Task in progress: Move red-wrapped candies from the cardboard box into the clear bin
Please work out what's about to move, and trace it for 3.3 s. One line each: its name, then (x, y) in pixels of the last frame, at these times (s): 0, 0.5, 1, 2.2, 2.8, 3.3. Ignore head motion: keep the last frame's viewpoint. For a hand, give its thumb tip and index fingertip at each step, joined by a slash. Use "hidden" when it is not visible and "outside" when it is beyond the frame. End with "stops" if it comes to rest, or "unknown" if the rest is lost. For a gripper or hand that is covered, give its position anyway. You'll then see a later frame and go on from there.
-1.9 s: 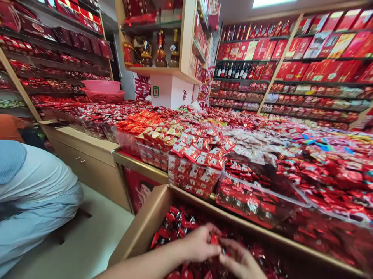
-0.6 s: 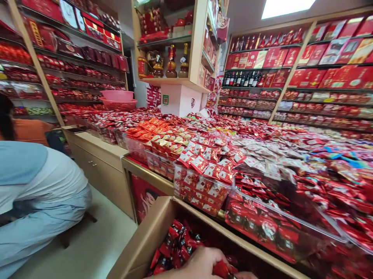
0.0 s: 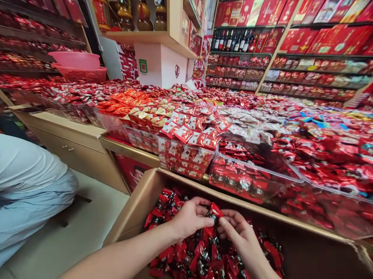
red and black wrapped candy: (214, 215) (211, 217) (259, 151) hidden hidden hidden
left hand: (217, 222)/(212, 205) (213, 218)/(206, 212) (210, 209)/(213, 215) unknown
right hand: (222, 218)/(220, 214) (211, 236)/(215, 217) (267, 167)/(265, 167) (251, 150)/(245, 150) (218, 201)/(209, 198) (213, 230)/(213, 227)

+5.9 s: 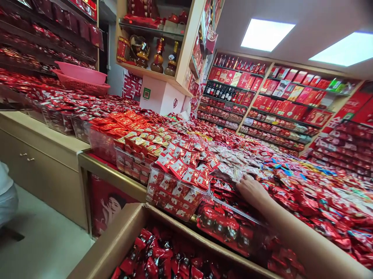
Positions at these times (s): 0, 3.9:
left hand: (184, 254)/(187, 254) (204, 255)/(199, 257)
right hand: (242, 188)/(241, 191) (211, 277)/(204, 268)

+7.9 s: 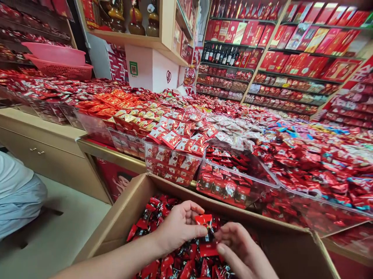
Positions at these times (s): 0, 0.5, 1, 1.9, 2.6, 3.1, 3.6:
red and black wrapped candy: (206, 234) (202, 215) (200, 222) (202, 215) (218, 152) (212, 153) (210, 153)
left hand: (209, 234)/(203, 214) (201, 214)/(200, 202) (202, 219)/(197, 219) (205, 226)/(202, 199) (199, 227)/(201, 214) (201, 231)/(202, 222) (201, 239)/(203, 235)
right hand: (224, 250)/(224, 240) (209, 216)/(212, 218) (208, 230)/(206, 226) (217, 234)/(201, 213) (221, 152)/(223, 146) (207, 158)/(214, 153) (208, 157)/(214, 155)

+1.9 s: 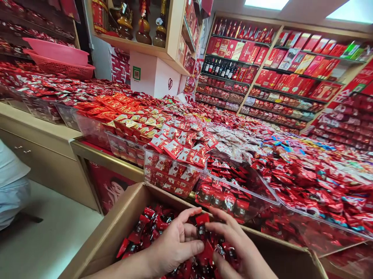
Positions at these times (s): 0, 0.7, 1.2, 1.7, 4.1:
red and black wrapped candy: (203, 231) (219, 163) (212, 164) (211, 163) hidden
left hand: (206, 245)/(203, 213) (199, 244)/(201, 229) (201, 249)/(201, 238) (200, 257)/(202, 253) (226, 191)/(220, 195)
right hand: (218, 253)/(203, 229) (222, 163)/(224, 158) (208, 168)/(215, 163) (208, 167)/(215, 165) (227, 166)/(227, 166)

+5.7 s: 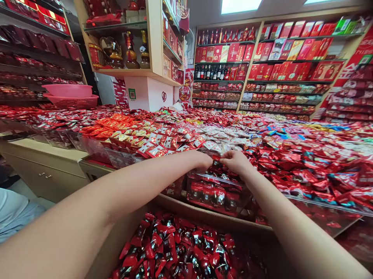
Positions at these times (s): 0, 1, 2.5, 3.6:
right hand: (220, 161)/(221, 161) (203, 180)/(203, 180) (207, 184)/(197, 175) (205, 180)/(201, 177)

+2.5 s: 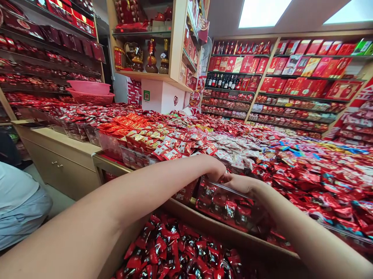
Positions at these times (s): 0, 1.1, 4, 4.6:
left hand: (212, 184)/(214, 186) (215, 176)/(218, 176) (217, 183)/(219, 186) (201, 233)/(211, 235)
right hand: (220, 193)/(210, 182) (218, 189)/(214, 185) (225, 201)/(223, 202) (224, 202)/(221, 200)

